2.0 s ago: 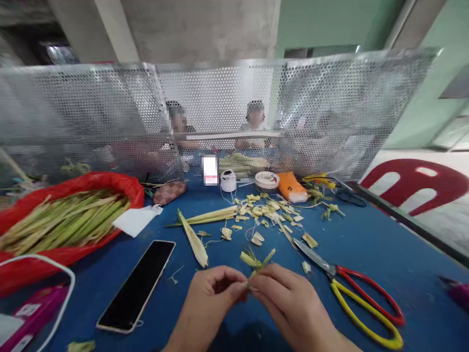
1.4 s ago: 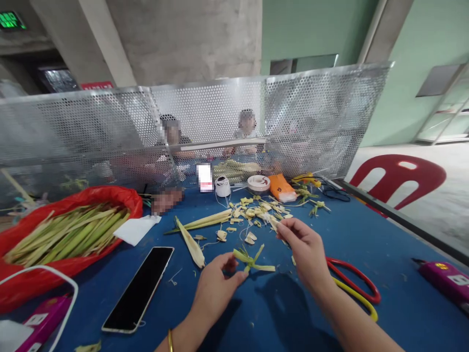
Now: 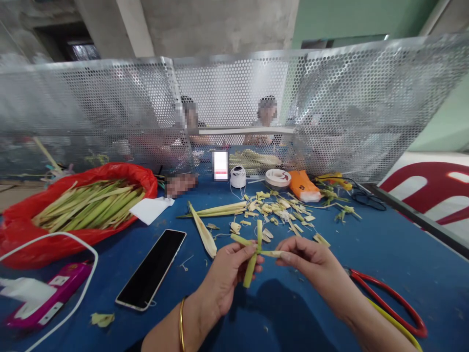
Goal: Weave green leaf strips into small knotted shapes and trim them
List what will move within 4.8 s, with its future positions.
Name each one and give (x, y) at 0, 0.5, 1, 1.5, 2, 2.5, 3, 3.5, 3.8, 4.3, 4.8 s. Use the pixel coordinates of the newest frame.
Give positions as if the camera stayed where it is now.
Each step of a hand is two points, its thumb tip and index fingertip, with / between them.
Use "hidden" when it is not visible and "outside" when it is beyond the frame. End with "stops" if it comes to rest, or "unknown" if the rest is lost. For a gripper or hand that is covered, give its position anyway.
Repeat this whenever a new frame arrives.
knotted green leaf piece: (258, 251) (258, 251) (259, 253) (265, 259) (266, 261) (265, 259) (264, 261) (268, 259) (269, 259) (272, 262) (272, 269)
left hand: (257, 243)/(259, 247) (260, 246)/(258, 243) (263, 245)/(264, 246) (273, 259)/(270, 249) (273, 258)/(272, 252) (270, 254)/(271, 252) (270, 256)/(268, 251) (276, 268)/(278, 259) (281, 266)/(277, 256) (278, 265)/(279, 268) (277, 270)/(275, 267)
right hand: (278, 251)/(279, 257) (278, 250)/(278, 253) (280, 249)/(281, 255) (276, 259)/(269, 262) (276, 258)/(272, 262) (277, 258)/(270, 257) (275, 268)/(263, 272) (274, 259)/(277, 266) (274, 257)/(277, 265) (276, 258)/(277, 255) (272, 260)/(275, 258)

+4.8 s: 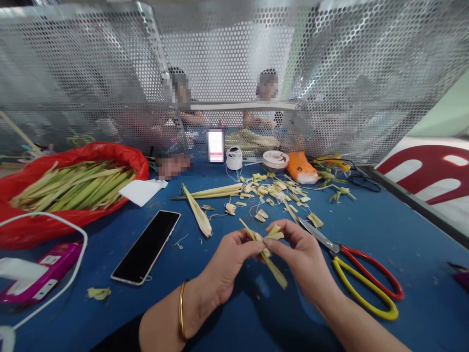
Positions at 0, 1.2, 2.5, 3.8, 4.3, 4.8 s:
knotted green leaf piece: (265, 246) (264, 255) (266, 247) (264, 246) (267, 248) (264, 263)
left hand: (269, 247)/(267, 244) (268, 251)/(263, 246) (266, 240)/(264, 234) (264, 236)/(263, 218) (265, 255)/(265, 248) (265, 260)/(266, 268)
right hand: (264, 237)/(268, 235) (272, 240)/(269, 250) (267, 238)/(270, 241) (268, 240)/(271, 243) (262, 245)/(265, 250) (262, 249)/(263, 258)

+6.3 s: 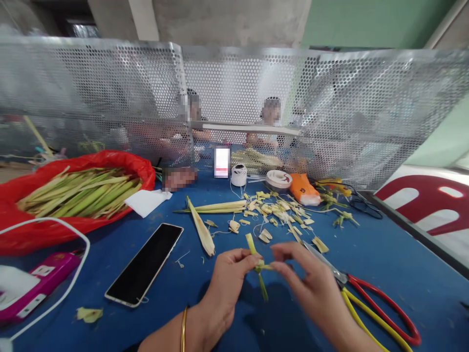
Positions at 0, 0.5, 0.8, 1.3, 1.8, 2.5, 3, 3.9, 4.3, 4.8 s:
knotted green leaf piece: (259, 266) (271, 288) (271, 286) (262, 261) (260, 258) (268, 270) (261, 264) (247, 246) (248, 245) (253, 256)
white string: hidden hidden (281, 215) (265, 242) (271, 247) (274, 253) (284, 241) (299, 232) (305, 234) (296, 242)
long thin leaf strip: (295, 235) (295, 235) (295, 235) (297, 259) (300, 293) (318, 323) (312, 325) (282, 277) (281, 277) (295, 306)
left hand: (264, 256)/(264, 261) (278, 275)/(277, 284) (276, 275)/(276, 284) (268, 254)/(267, 259) (265, 250)/(266, 252) (274, 263)/(274, 265) (266, 255)/(267, 259) (251, 238)/(249, 240) (253, 238)/(249, 239) (258, 247)/(257, 251)
right hand: (277, 259)/(273, 257) (304, 211)/(303, 216) (288, 216)/(291, 219) (268, 243)/(272, 249) (280, 240)/(284, 250) (272, 243)/(275, 252) (302, 218)/(307, 224) (346, 212)/(357, 213) (351, 203)/(355, 205) (347, 214)/(355, 206)

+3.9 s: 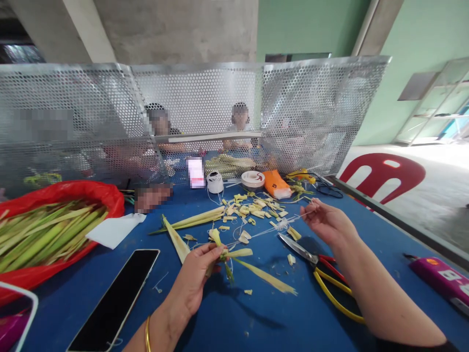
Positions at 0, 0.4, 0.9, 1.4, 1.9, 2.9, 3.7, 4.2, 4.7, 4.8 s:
knotted green leaf piece: (224, 255) (224, 254) (230, 264) (225, 258) (227, 261) (225, 270) (220, 258) stops
red and yellow scissors: (314, 260) (314, 260) (314, 260) (314, 260) (314, 260) (314, 260) (318, 262) (352, 297) (320, 297) (311, 294)
white string: (271, 230) (275, 231) (268, 240) (258, 242) (257, 233) (253, 244) (258, 243) (259, 250) stops
long thin leaf strip: (267, 277) (264, 277) (273, 303) (260, 264) stops
left hand: (226, 246)/(226, 248) (227, 246)/(226, 247) (233, 254)/(234, 258) (228, 248)/(228, 245) (231, 252)/(232, 252) (230, 259)/(229, 258) (218, 250)/(220, 247) stops
right hand: (310, 202)/(316, 200) (309, 194)/(313, 194) (311, 203)/(315, 195) (265, 238)/(261, 239) (262, 226)/(265, 232) (268, 225)/(268, 230) (365, 303)/(330, 258) (373, 339)/(348, 298) (342, 293)/(327, 323) (332, 285)/(316, 311)

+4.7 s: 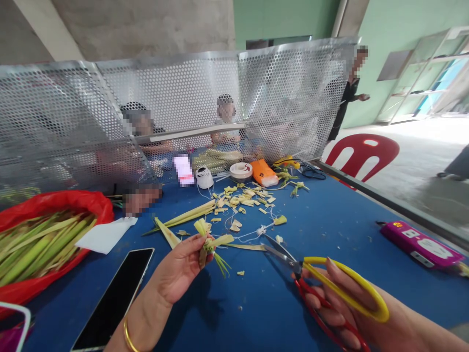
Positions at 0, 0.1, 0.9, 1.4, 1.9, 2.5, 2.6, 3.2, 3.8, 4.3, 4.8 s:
knotted green leaf piece: (209, 245) (209, 246) (209, 246) (202, 239) (204, 237) (201, 238) (201, 238) (202, 238) (204, 242) (204, 249) (213, 248)
red and yellow scissors: (298, 267) (290, 265) (274, 236) (279, 235) (291, 246) (261, 248) (263, 244) (265, 239) (289, 213) (287, 219) (287, 219)
white string: (247, 236) (247, 236) (244, 228) (238, 234) (238, 236) (231, 233) (230, 233) (230, 229) (225, 225) stops
left hand: (206, 241)/(208, 236) (206, 241)/(208, 236) (206, 241)/(207, 235) (200, 235)/(201, 230) (200, 236)/(201, 231) (197, 233)/(198, 229) (197, 234)/(197, 229) (196, 233)/(198, 229) (200, 237)/(201, 234) (205, 241)/(204, 239) (214, 241)/(213, 241)
right hand: (318, 261)/(306, 288) (310, 256)/(297, 279) (283, 229)/(276, 246) (280, 233)/(292, 253) (303, 235)/(295, 263) (271, 233)/(264, 261) (270, 231)/(265, 256) (268, 235)/(277, 255) (292, 221)/(293, 209) (216, 260)/(205, 240) (229, 229)/(231, 238)

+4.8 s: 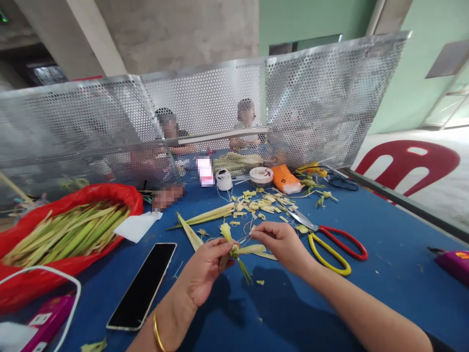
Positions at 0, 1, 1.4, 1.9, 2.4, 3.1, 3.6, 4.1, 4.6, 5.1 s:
knotted green leaf piece: (234, 250) (242, 261) (239, 259) (239, 258) (238, 259) (245, 263) (247, 263) (253, 284) (267, 293) (248, 265)
white string: (248, 230) (257, 235) (264, 227) (268, 225) (246, 248) (249, 237) (251, 251) (243, 257) (251, 265) (253, 254)
left hand: (236, 244)/(234, 244) (245, 254)/(246, 253) (243, 251)/(243, 250) (243, 249)/(241, 249) (241, 250)/(241, 251) (248, 254)/(249, 248) (250, 253)/(252, 256) (263, 273)/(258, 275) (268, 290)/(254, 276) (253, 257)/(250, 254)
right hand: (251, 233)/(253, 242) (264, 217)/(268, 227) (281, 201)/(284, 211) (302, 199)/(299, 204) (248, 251)/(252, 260) (259, 236)/(260, 244) (252, 248)/(254, 257) (254, 262)/(250, 273) (255, 255)/(261, 266) (255, 249)/(261, 259)

